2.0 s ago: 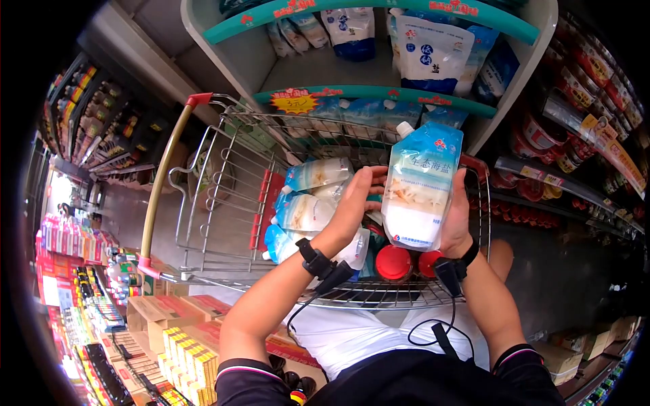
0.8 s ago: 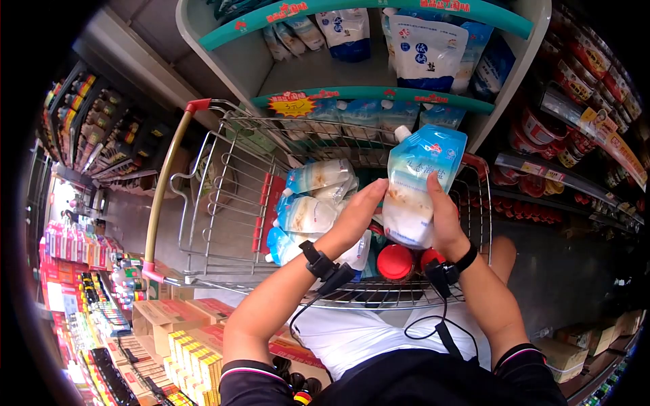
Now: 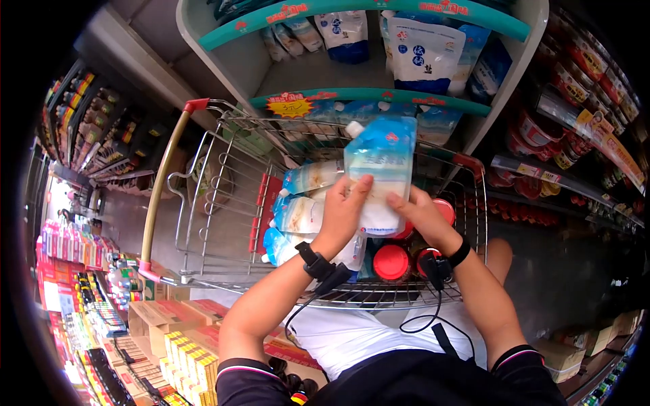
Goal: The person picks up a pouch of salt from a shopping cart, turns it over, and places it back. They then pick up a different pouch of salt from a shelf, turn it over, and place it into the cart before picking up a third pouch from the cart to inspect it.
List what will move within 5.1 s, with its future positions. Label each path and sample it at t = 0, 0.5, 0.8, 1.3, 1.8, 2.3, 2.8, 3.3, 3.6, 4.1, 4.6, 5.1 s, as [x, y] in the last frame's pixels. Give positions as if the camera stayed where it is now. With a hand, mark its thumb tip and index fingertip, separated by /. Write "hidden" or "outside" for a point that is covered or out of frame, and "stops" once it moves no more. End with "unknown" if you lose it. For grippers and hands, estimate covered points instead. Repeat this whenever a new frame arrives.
blue and white spouted salt pouch: [381, 175] [382, 174] [385, 174] [383, 175] [401, 164] [403, 164] [403, 164] [404, 163] [419, 157] [420, 157] [419, 158] [407, 164]
left hand: [371, 179]/[373, 184] [372, 177]/[375, 179] [371, 180]/[380, 181] [378, 184]/[386, 179] [398, 199]/[396, 192] [403, 212]/[403, 212] [404, 210]/[406, 212] [402, 208]/[402, 218] [394, 205]/[391, 222] [396, 205]/[391, 222] [397, 206]/[389, 227] [397, 211]/[401, 222]
right hand: [390, 195]/[382, 189] [391, 196]/[386, 187] [395, 197]/[388, 186] [394, 199]/[387, 187] [415, 179]/[405, 174] [419, 177]/[407, 174] [418, 177]/[407, 174] [421, 175]/[409, 173] [437, 166]/[419, 163] [438, 166]/[421, 161] [437, 167]/[421, 163] [429, 175]/[411, 170]

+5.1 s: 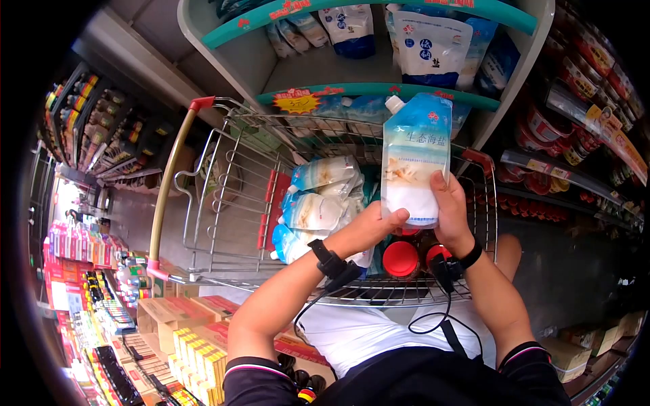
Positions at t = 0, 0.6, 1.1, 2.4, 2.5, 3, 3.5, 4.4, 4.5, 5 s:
blue and white spouted salt pouch: [416, 160] [416, 159] [415, 155] [350, 44] [354, 46] [360, 38] stops
blue and white spouted salt pouch: [325, 172] [325, 172] [325, 172] [325, 172] [325, 172] [325, 172] [325, 172] [336, 170] [344, 164] [353, 165]
left hand: [407, 208]/[411, 219] [409, 204]/[413, 223] [405, 193]/[391, 165] [336, 39]/[323, 33] [347, 45]/[333, 36] [345, 61]/[334, 49] [324, 157]/[313, 152] [311, 149]/[299, 141] [317, 152]/[298, 142] [365, 170]/[364, 160]
right hand: [438, 171]/[421, 166] [434, 171]/[420, 167] [425, 171]/[418, 165] [362, 41]/[369, 22] [364, 40]/[376, 17] [371, 78]/[366, 65] [360, 180]/[360, 173] [366, 156]/[365, 161] [385, 155]/[379, 161] [384, 187]/[378, 185]

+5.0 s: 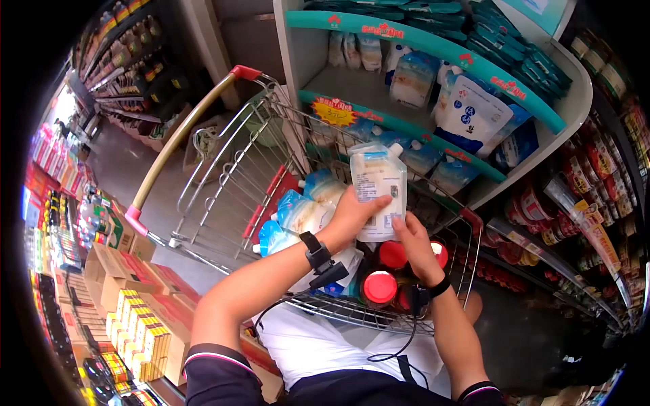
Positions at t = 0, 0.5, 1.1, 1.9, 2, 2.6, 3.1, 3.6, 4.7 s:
blue and white spouted salt pouch: [379, 191] [403, 199] [401, 201] [386, 192] [384, 194] [431, 207] [410, 211] [411, 214] [407, 198]
left hand: [389, 198]/[387, 189] [401, 215]/[395, 192] [402, 208]/[397, 199] [389, 197]/[384, 191] [388, 195]/[385, 190] [386, 189]/[389, 190] [389, 195]/[399, 204] [397, 208]/[399, 211] [401, 213]/[401, 208]
right hand: [396, 219]/[389, 215] [402, 220]/[398, 212] [403, 220]/[397, 213] [398, 221]/[407, 206] [391, 225]/[399, 205] [416, 222]/[409, 207] [407, 230]/[395, 216] [424, 211]/[411, 207] [417, 213]/[418, 202]

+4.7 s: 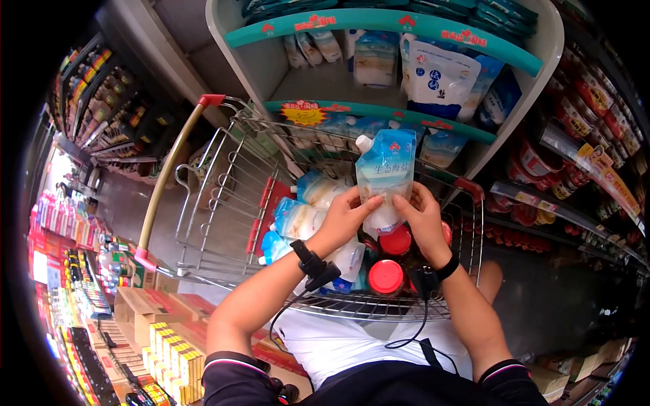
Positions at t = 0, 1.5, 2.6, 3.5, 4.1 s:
blue and white spouted salt pouch: [386, 183] [381, 189] [391, 201] [373, 190] [399, 174]
left hand: [381, 200]/[382, 194] [366, 185]/[366, 203] [379, 202]/[381, 202] [372, 191]/[373, 190] [387, 203]/[386, 202]
right hand: [399, 196]/[401, 184] [392, 204]/[400, 196] [404, 195]/[405, 190] [388, 202]/[387, 195] [403, 196]/[400, 185]

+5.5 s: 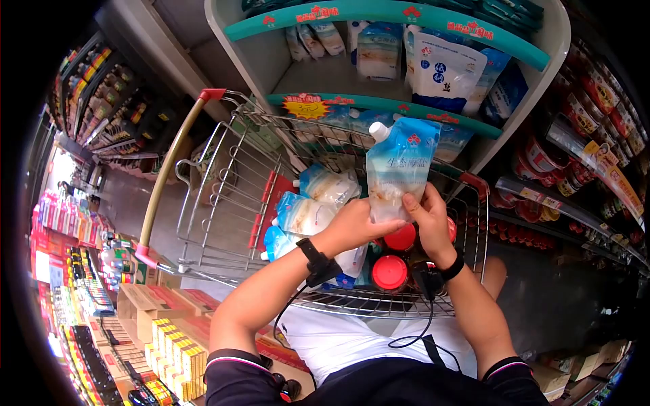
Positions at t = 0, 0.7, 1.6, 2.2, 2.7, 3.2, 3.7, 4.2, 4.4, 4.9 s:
blue and white spouted salt pouch: [399, 171] [400, 174] [399, 169] [377, 155] [377, 162] [376, 159] [392, 162] [392, 230] [381, 239] [380, 166]
left hand: [398, 224]/[392, 209] [394, 205]/[395, 215] [400, 219]/[398, 210] [390, 205]/[391, 195] [382, 195]/[387, 194] [386, 193]/[389, 196] [389, 214]/[385, 193] [382, 210]/[390, 180] [378, 208]/[387, 178] [396, 217]/[395, 195]
right hand: [408, 195]/[405, 185] [412, 190]/[408, 183] [409, 191]/[407, 183] [401, 196]/[397, 188] [404, 193]/[397, 187] [403, 192]/[396, 189] [397, 196]/[403, 177] [392, 212]/[402, 183] [387, 218]/[393, 192] [396, 198]/[403, 182]

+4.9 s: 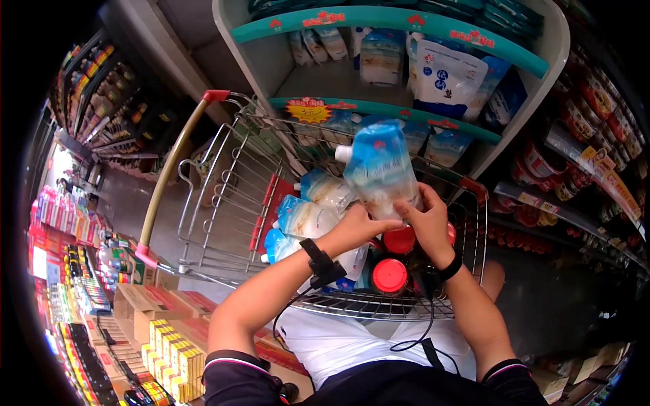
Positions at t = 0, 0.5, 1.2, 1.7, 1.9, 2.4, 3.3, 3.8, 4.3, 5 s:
blue and white spouted salt pouch: [382, 171] [388, 188] [393, 190] [397, 201] [392, 201] [398, 210] [402, 216] [397, 217] stops
left hand: [398, 220]/[397, 199] [387, 197]/[393, 199] [394, 211]/[396, 203] [389, 207]/[395, 208] [383, 199]/[390, 205] [388, 212]/[395, 212] [395, 226]/[402, 216] [392, 214]/[401, 204] [385, 203]/[394, 196] [387, 216]/[394, 204]
right hand: [398, 202]/[404, 187] [408, 193]/[408, 190] [412, 190]/[404, 192] [411, 197]/[404, 191] [410, 196]/[400, 193] [400, 217]/[390, 209] [402, 224]/[394, 209] [406, 217]/[390, 209] [394, 228]/[381, 212] [395, 228]/[377, 213]

